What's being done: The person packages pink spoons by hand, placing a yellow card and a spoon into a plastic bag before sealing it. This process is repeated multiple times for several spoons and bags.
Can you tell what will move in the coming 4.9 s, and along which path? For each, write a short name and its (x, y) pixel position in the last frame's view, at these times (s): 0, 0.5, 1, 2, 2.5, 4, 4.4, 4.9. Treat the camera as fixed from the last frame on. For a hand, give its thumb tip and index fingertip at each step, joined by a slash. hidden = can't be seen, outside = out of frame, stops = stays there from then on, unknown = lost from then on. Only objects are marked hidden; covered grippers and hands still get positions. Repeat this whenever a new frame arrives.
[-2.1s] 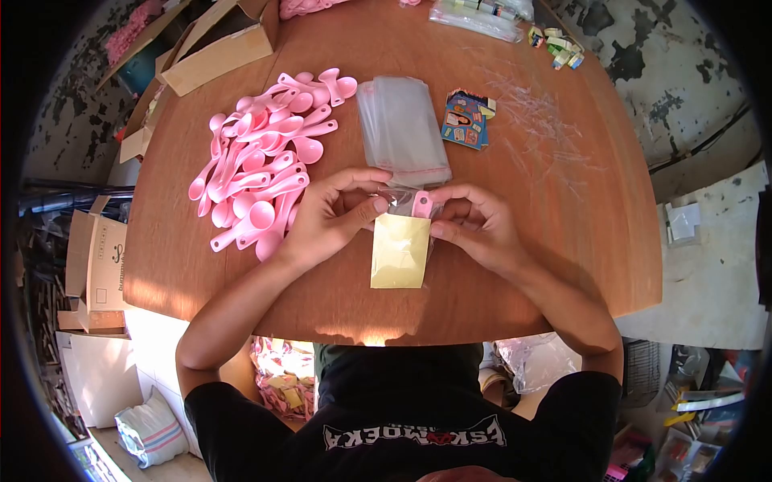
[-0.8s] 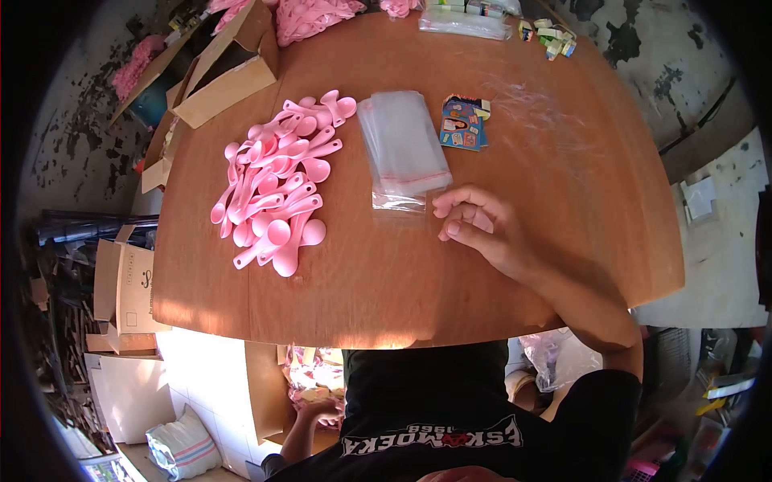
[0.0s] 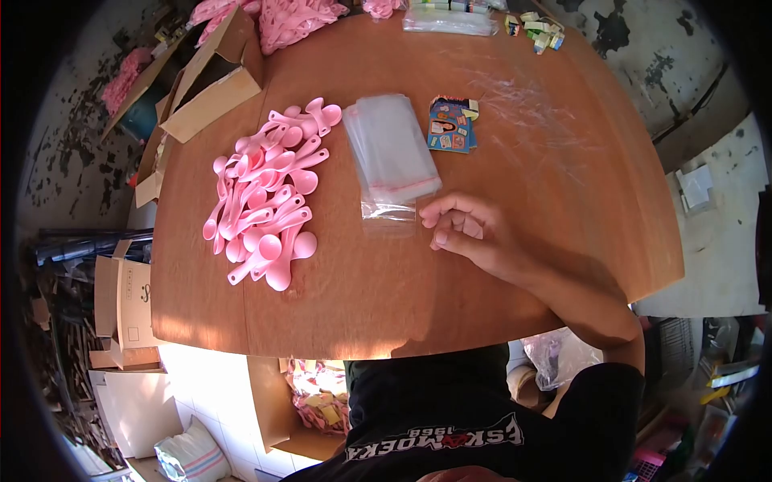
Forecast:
clear plastic bag: (388, 208) (388, 208) (388, 208) (377, 213) (370, 238) (363, 240) (360, 245) (333, 246)
yellow-backed printed card: (450, 127) (450, 127) (450, 127) (450, 127) (450, 127) (373, 163) (378, 187) (341, 243)
left hand: (353, 415)/(354, 416) (353, 413)/(354, 414) (353, 415)/(355, 416) (329, 370)/(351, 347) (371, 243)/(381, 228) (356, 232)/(369, 222) (353, 233)/(367, 227) (336, 235)/(352, 223)
right hand: (436, 238)/(427, 221) (435, 237)/(426, 221) (435, 239)/(426, 222) (391, 238)/(398, 233) (448, 158)/(449, 143) (400, 147)/(404, 144) (400, 166)/(401, 163) (337, 231)/(332, 216)

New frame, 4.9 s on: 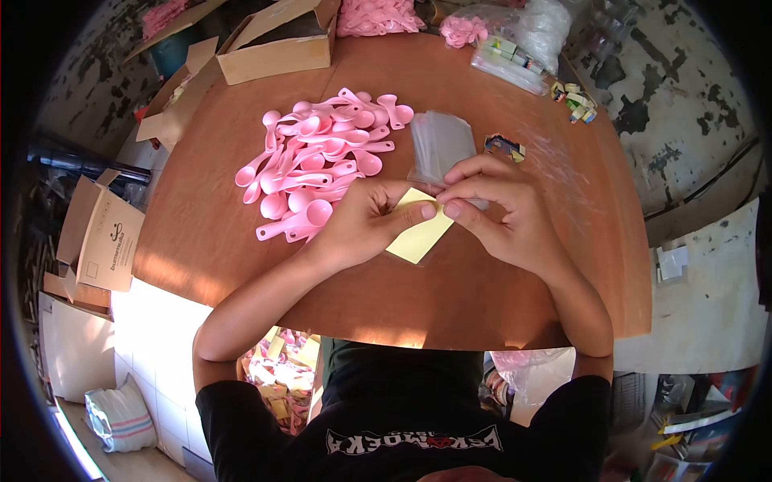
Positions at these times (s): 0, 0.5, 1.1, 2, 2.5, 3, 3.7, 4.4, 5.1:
clear plastic bag: (419, 224) (396, 243) (412, 242) (413, 240) (411, 235) (408, 250) (403, 275) (418, 245) (440, 219)
yellow-backed printed card: (419, 225) (390, 253) (407, 258) (402, 252) (407, 245) (398, 265) (390, 289) (406, 268) (432, 239)
pink plastic spoon: (391, 111) (391, 111) (391, 111) (464, 152) (450, 171) (424, 235) (426, 259) (420, 230) (455, 221)
left hand: (431, 215)/(438, 211) (436, 221)/(442, 182) (435, 233)/(443, 194) (434, 229)/(439, 187) (429, 209)/(438, 196) (423, 205)/(439, 201) (419, 245)/(441, 235) (404, 195)/(424, 157) (422, 213)/(415, 144)
right hand: (450, 209)/(448, 196) (445, 244)/(431, 227) (410, 128)/(397, 112) (504, 130)/(492, 115) (483, 146)/(486, 129) (445, 194)/(449, 186) (455, 224)/(457, 219) (575, 161)/(574, 163) (463, 191)/(459, 177)

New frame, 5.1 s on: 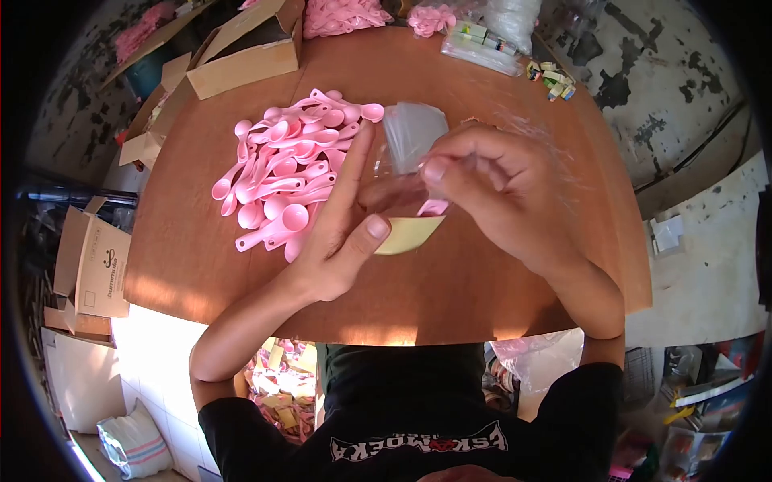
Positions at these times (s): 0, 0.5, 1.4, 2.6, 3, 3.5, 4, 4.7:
clear plastic bag: (408, 211) (433, 196) (418, 232) (419, 246) (393, 298) hidden hidden hidden
yellow-backed printed card: (404, 233) (427, 221) (417, 250) (418, 249) (388, 301) hidden hidden hidden
pink plastic spoon: (429, 211) (449, 193) (435, 213) (437, 213) (418, 269) hidden hidden hidden
left hand: (387, 206)/(377, 135) (418, 234)/(390, 141) (407, 209)/(416, 202) (405, 228)/(410, 212) (377, 298)/(385, 261) (340, 414)/(347, 386) outside (455, 324)/(441, 312)
right hand: (426, 178)/(422, 163) (451, 144)/(446, 144) (448, 211)/(438, 206) (453, 230)/(444, 218) (457, 228)/(455, 196) (448, 231)/(444, 206) (451, 227)/(446, 204) (444, 182)/(445, 177)

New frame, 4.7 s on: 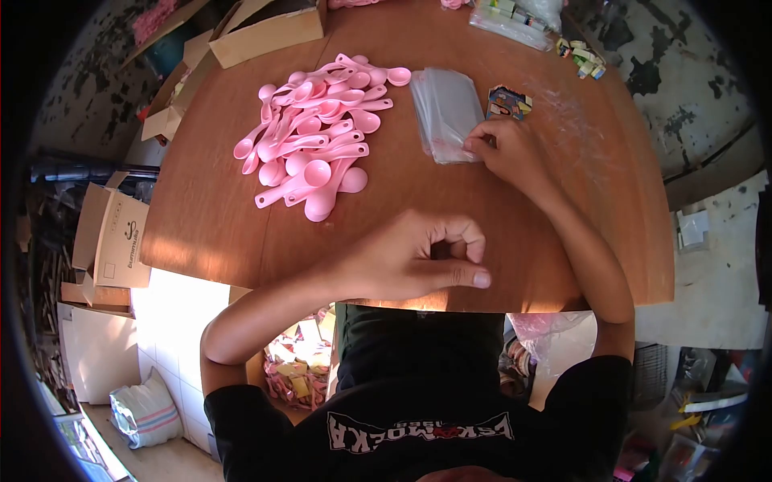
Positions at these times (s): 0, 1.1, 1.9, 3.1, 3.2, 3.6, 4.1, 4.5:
clear plastic bag: (449, 113) (449, 114) (452, 114) (410, 144) (407, 139) (378, 117) (377, 90) (378, 87)
clear plastic bag: hidden hidden hidden (438, 142) (448, 154) (424, 152) (438, 92) (438, 92)
left hand: (477, 284)/(463, 270) (423, 152)/(430, 105) (439, 166)/(451, 112) (404, 108)/(410, 84) (400, 105)/(404, 81) (362, 80)/(364, 57) (352, 74)/(362, 64) (365, 72)/(381, 70)
right hand: (471, 144)/(472, 139) (469, 142)/(472, 142) (496, 136)/(503, 138) (463, 173)/(461, 138) (458, 179)/(453, 144) (439, 156)/(435, 149) (440, 73)/(422, 72) (501, 113)/(496, 97)

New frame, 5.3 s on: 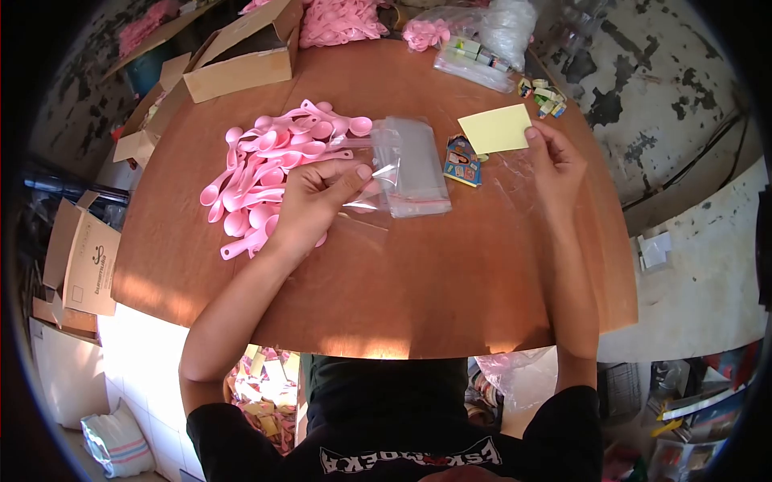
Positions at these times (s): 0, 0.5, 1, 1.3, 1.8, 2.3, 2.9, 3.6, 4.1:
clear plastic bag: (372, 181) (381, 213) (377, 215) (381, 222) (379, 279) (328, 318) (329, 318) (397, 246) (393, 255)
yellow-backed printed card: (496, 129) (421, 138) (382, 211) (378, 229) (376, 300) (332, 346) (331, 347) (384, 264) (383, 272)
pink plastic spoon: hidden hidden hidden hidden hidden (304, 157) (313, 147) (479, 148) (425, 193)
left hand: (366, 171)/(374, 170) (386, 195)/(393, 190) (392, 201)/(397, 197) (397, 205)/(403, 185) (396, 282)/(392, 227) (332, 318)/(316, 284) (335, 319)/(320, 283) (410, 234)/(409, 179) (411, 250)/(404, 189)
right hand: (524, 132)/(523, 124) (467, 122)/(464, 106) (412, 192)/(405, 178) (407, 223)/(396, 204) (414, 265)/(399, 257) (319, 168)/(311, 155) (330, 163)/(321, 137) (469, 151)/(467, 134) (418, 196)/(411, 186)

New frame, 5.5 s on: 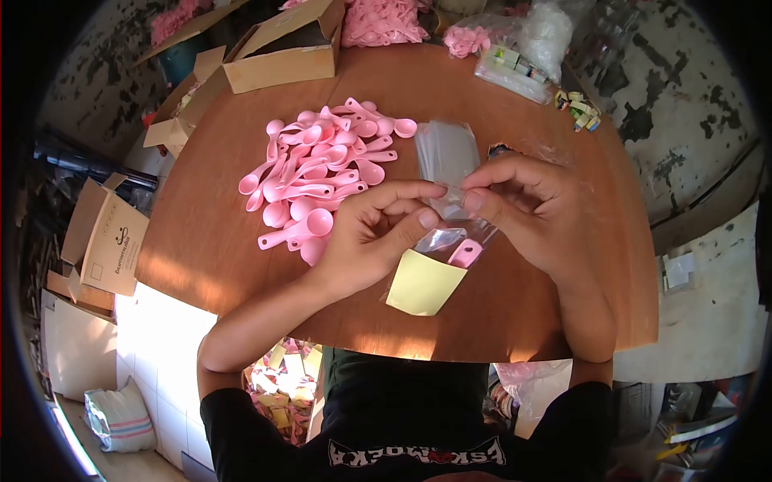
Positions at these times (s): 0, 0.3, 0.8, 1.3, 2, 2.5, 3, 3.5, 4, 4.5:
clear plastic bag: (439, 257) (435, 246) (452, 258) (452, 253) (447, 230) (455, 202) (457, 238) (457, 270) (451, 276) (447, 280)
yellow-backed printed card: (425, 283) (417, 271) (437, 282) (430, 288) (428, 254) (450, 244) (449, 267) (453, 287) (448, 288) (443, 288)
pink plastic spoon: (458, 260) (449, 262) (457, 277) (466, 268) (462, 233) (474, 226) (478, 235) (476, 251) (474, 255) (470, 254)
thin clear adhesive backing strip: hidden hidden (453, 222) (512, 201) hidden hidden hidden hidden hidden hidden
left hand: (432, 226)/(443, 187) (430, 223)/(445, 209) (437, 243)/(453, 215) (432, 242)/(449, 204) (423, 216)/(429, 178) (441, 244)/(412, 145) (452, 270)/(451, 230) (448, 240)/(452, 230) (437, 240)/(448, 229) (427, 239)/(442, 240)
right hand: (468, 201)/(466, 187) (463, 200)/(462, 183) (479, 226)/(485, 220) (542, 175)/(548, 173) (541, 184)/(528, 160) (479, 206)/(478, 197) (490, 224)/(477, 216) (488, 242)/(477, 234) (489, 248)/(475, 239) (483, 257)/(470, 252)

